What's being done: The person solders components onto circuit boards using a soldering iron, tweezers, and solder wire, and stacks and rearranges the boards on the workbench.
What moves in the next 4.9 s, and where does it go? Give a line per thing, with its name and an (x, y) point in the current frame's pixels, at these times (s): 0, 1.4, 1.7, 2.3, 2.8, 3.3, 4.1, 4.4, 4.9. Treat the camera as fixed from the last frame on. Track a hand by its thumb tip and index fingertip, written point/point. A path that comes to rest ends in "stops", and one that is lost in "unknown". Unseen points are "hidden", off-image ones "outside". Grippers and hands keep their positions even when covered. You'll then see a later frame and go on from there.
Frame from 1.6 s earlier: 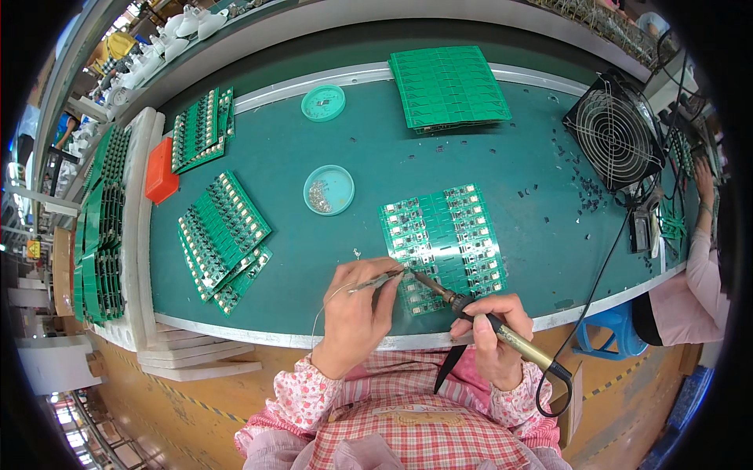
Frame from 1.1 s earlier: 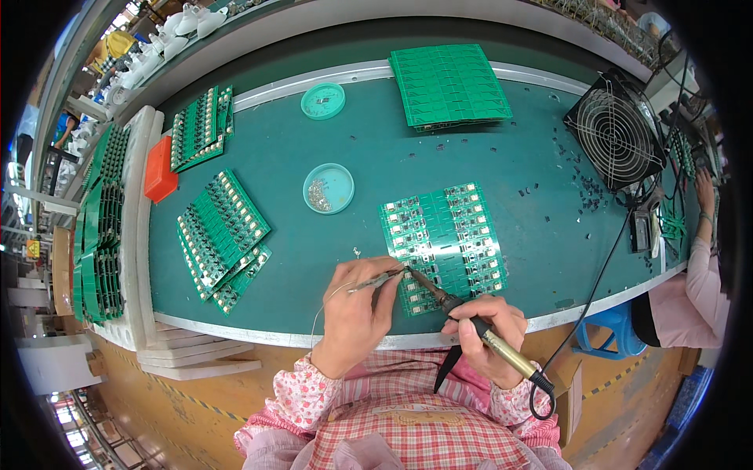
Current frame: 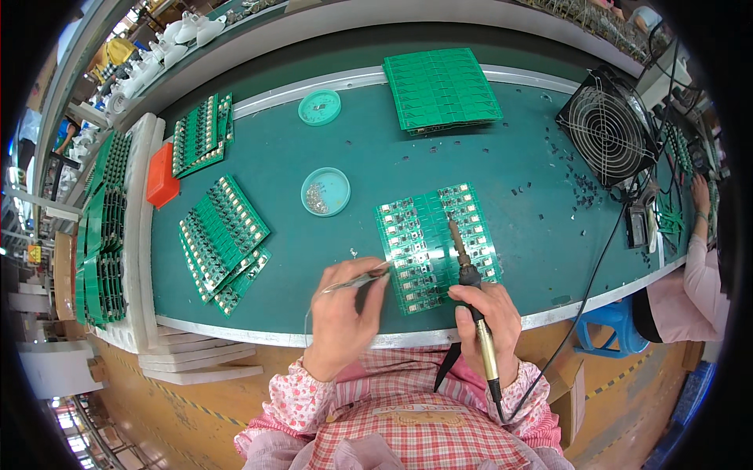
soldering iron with gold and black handle: (474, 294) (484, 294) (483, 294) (484, 296) (483, 295) (483, 324) (472, 335) (469, 324) (465, 325)
metal tweezers: (358, 280) (329, 280) (328, 280) (365, 288) (368, 292) (371, 291) stops
thin silver solder wire: (322, 293) (299, 292) (299, 291) (334, 295) (338, 299) stops
left hand: (378, 280)/(380, 269) (348, 278)/(351, 267) (349, 279)/(349, 268) (384, 284)/(388, 273) (387, 290)/(391, 279) (389, 289)/(393, 279) unknown
right hand: (455, 308)/(458, 289) (466, 304)/(471, 289) (466, 305)/(471, 288) (466, 305)/(471, 290) (463, 307)/(468, 289) (476, 337)/(471, 321) (467, 347)/(460, 337) (464, 327)/(457, 323) (458, 331)/(452, 321)

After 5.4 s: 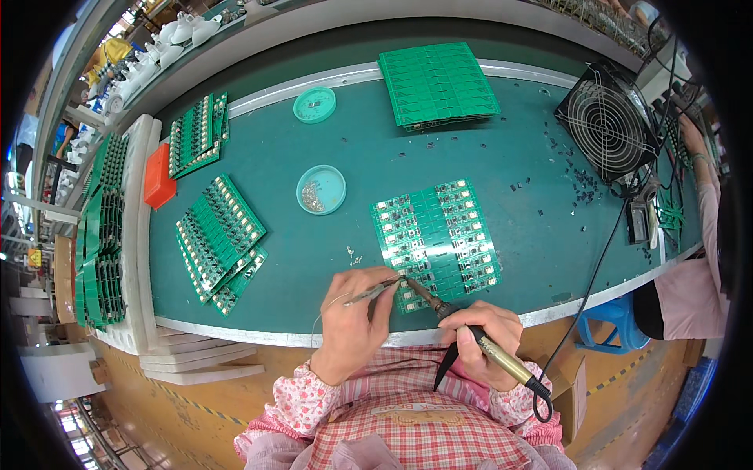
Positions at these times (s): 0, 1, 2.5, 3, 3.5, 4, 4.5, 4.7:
soldering iron with gold and black handle: (461, 323) (436, 314) (499, 287) (500, 296) (500, 298) (492, 339) (489, 340) (484, 335)
metal tweezers: (377, 310) (388, 351) (300, 270) (366, 303) (370, 303) stops
thin silver solder wire: (343, 310) (353, 335) (291, 277) (342, 308) (345, 306) stops
right hand: (452, 330)/(447, 322) (413, 339)/(417, 324) (473, 297)/(478, 291) (484, 302)/(492, 289) (482, 304)/(490, 292) (483, 348)/(487, 333) (477, 353)/(482, 337) (474, 341)/(475, 332)

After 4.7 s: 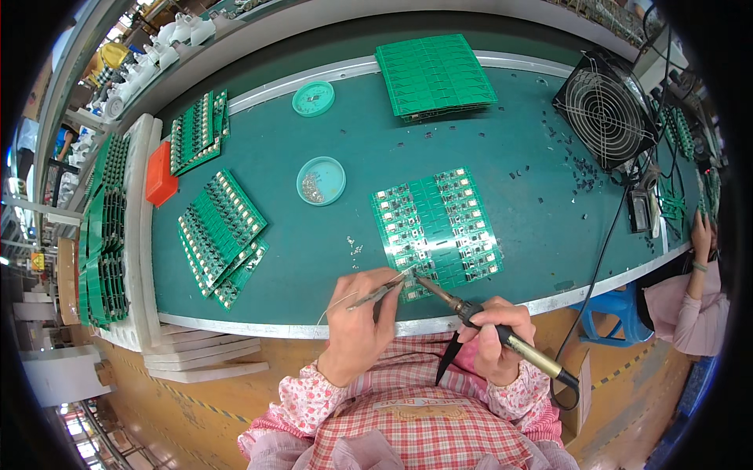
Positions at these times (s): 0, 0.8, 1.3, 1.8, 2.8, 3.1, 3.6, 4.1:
soldering iron with gold and black handle: (486, 323) (468, 325) (467, 328) (489, 308) (479, 269) (480, 270) (480, 270) (485, 291)
metal tweezers: (376, 293) (379, 293) (379, 292) (379, 291) (320, 268) (318, 272) (321, 271) (365, 287)
thin silver solder wire: (349, 295) (351, 295) (351, 294) (350, 294) (303, 274) (303, 278) (304, 276) (339, 293)
green circuit board panel: (438, 233) (438, 233) (438, 233) (438, 233) (428, 218) stops
left hand: (392, 289)/(395, 278) (394, 289)/(397, 277) (393, 288)/(396, 277) (394, 288)/(397, 276) (339, 267)/(338, 258) (341, 271)/(339, 261) (340, 267)/(340, 259) (382, 284)/(385, 273)
right hand: (476, 329)/(477, 320) (451, 327)/(457, 316) (451, 331)/(454, 321) (472, 316)/(477, 305) (456, 284)/(460, 256) (458, 285)/(461, 258) (460, 286)/(462, 261) (466, 296)/(474, 282)

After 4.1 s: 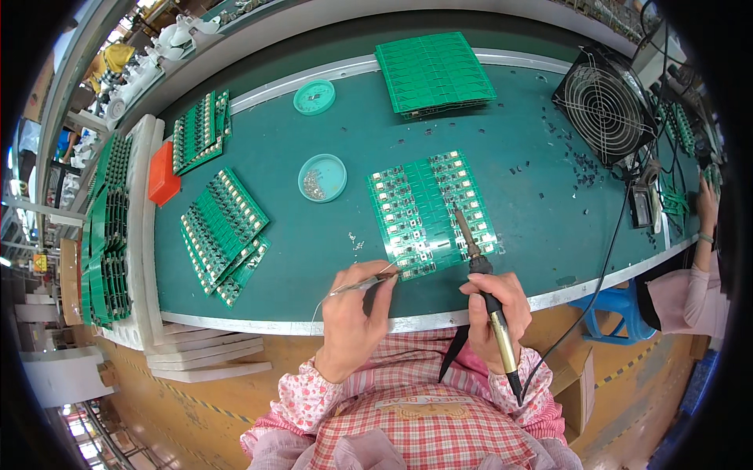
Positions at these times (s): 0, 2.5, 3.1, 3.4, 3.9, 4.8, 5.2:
soldering iron with gold and black handle: (486, 286) (467, 315) (484, 314) (479, 314) (467, 314) (483, 311) (487, 307)
right hand: (467, 291)/(474, 277) (454, 317)/(455, 308) (471, 316)/(470, 307) (469, 315)/(468, 307) (452, 317)/(455, 307) (471, 316)/(474, 307) (478, 311)/(477, 303)

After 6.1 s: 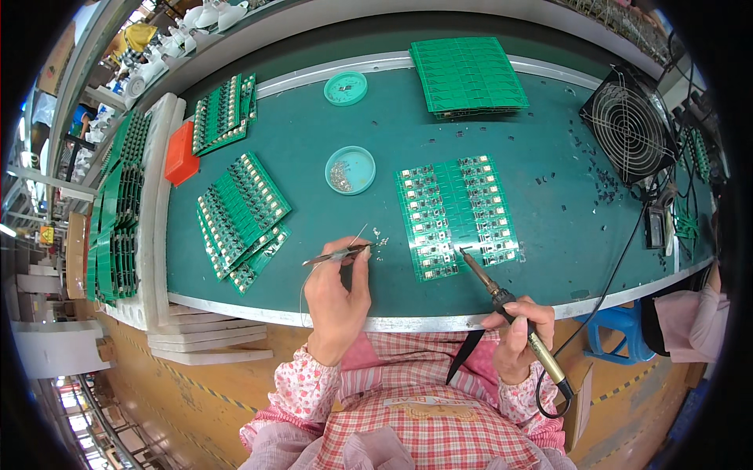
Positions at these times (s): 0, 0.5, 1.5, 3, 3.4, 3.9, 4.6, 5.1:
soldering iron with gold and black handle: (514, 315) (515, 316) (512, 317) (506, 339) (500, 335) (477, 341) (502, 339) (529, 266)
metal tweezers: (338, 254) (339, 254) (392, 291) (394, 290) (395, 290) (395, 291) (399, 289) (378, 291)
thin silver solder wire: (320, 263) (321, 262) (366, 294) (366, 289) (367, 289) (367, 290) (368, 288) (355, 294)
left hand: (361, 252)/(358, 245) (362, 252)/(360, 245) (411, 289)/(413, 277) (411, 289)/(415, 276) (411, 288)/(416, 277) (411, 289)/(417, 278) (413, 288)/(416, 278) (405, 289)/(408, 277)
right hand: (513, 321)/(508, 307) (512, 319)/(511, 306) (506, 321)/(505, 308) (499, 349)/(498, 334) (492, 339)/(491, 328) (464, 340)/(465, 334) (489, 341)/(493, 331) (500, 284)/(517, 256)

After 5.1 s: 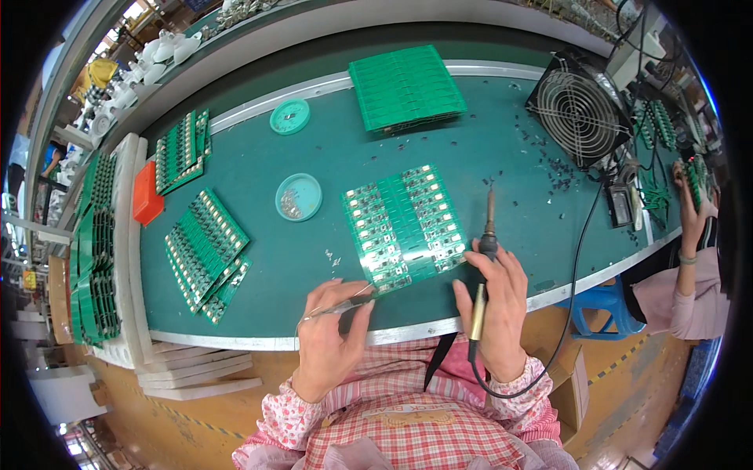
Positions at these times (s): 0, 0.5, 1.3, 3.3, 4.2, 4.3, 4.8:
soldering iron with gold and black handle: (486, 266) (505, 247) (554, 241) (461, 81) (453, 190) (455, 196) (420, 309)
metal tweezers: (339, 308) (341, 312) (304, 292) (245, 307) (317, 311) (335, 323) (389, 349)
thin silver solder wire: (318, 314) (324, 316) (285, 300) (234, 314) (292, 318) (306, 325) (341, 339)
green circuit board panel: (404, 228) (407, 219) (455, 184) (206, 258) stops
green circuit board panel: (405, 86) (405, 86) (405, 86) (409, 71) (432, 272) (429, 277) (428, 266)
left hand: (365, 304)/(365, 292) (369, 307)/(365, 295) (338, 293)/(332, 279) (265, 302)/(261, 290) (342, 315)/(336, 303) (357, 320)/(354, 307) (375, 344)/(390, 329)
right hand: (459, 286)/(471, 258) (468, 259)/(499, 244) (528, 235)/(533, 242) (472, 100)/(445, 81) (441, 216)/(435, 196) (442, 224)/(440, 206) (412, 336)/(410, 323)

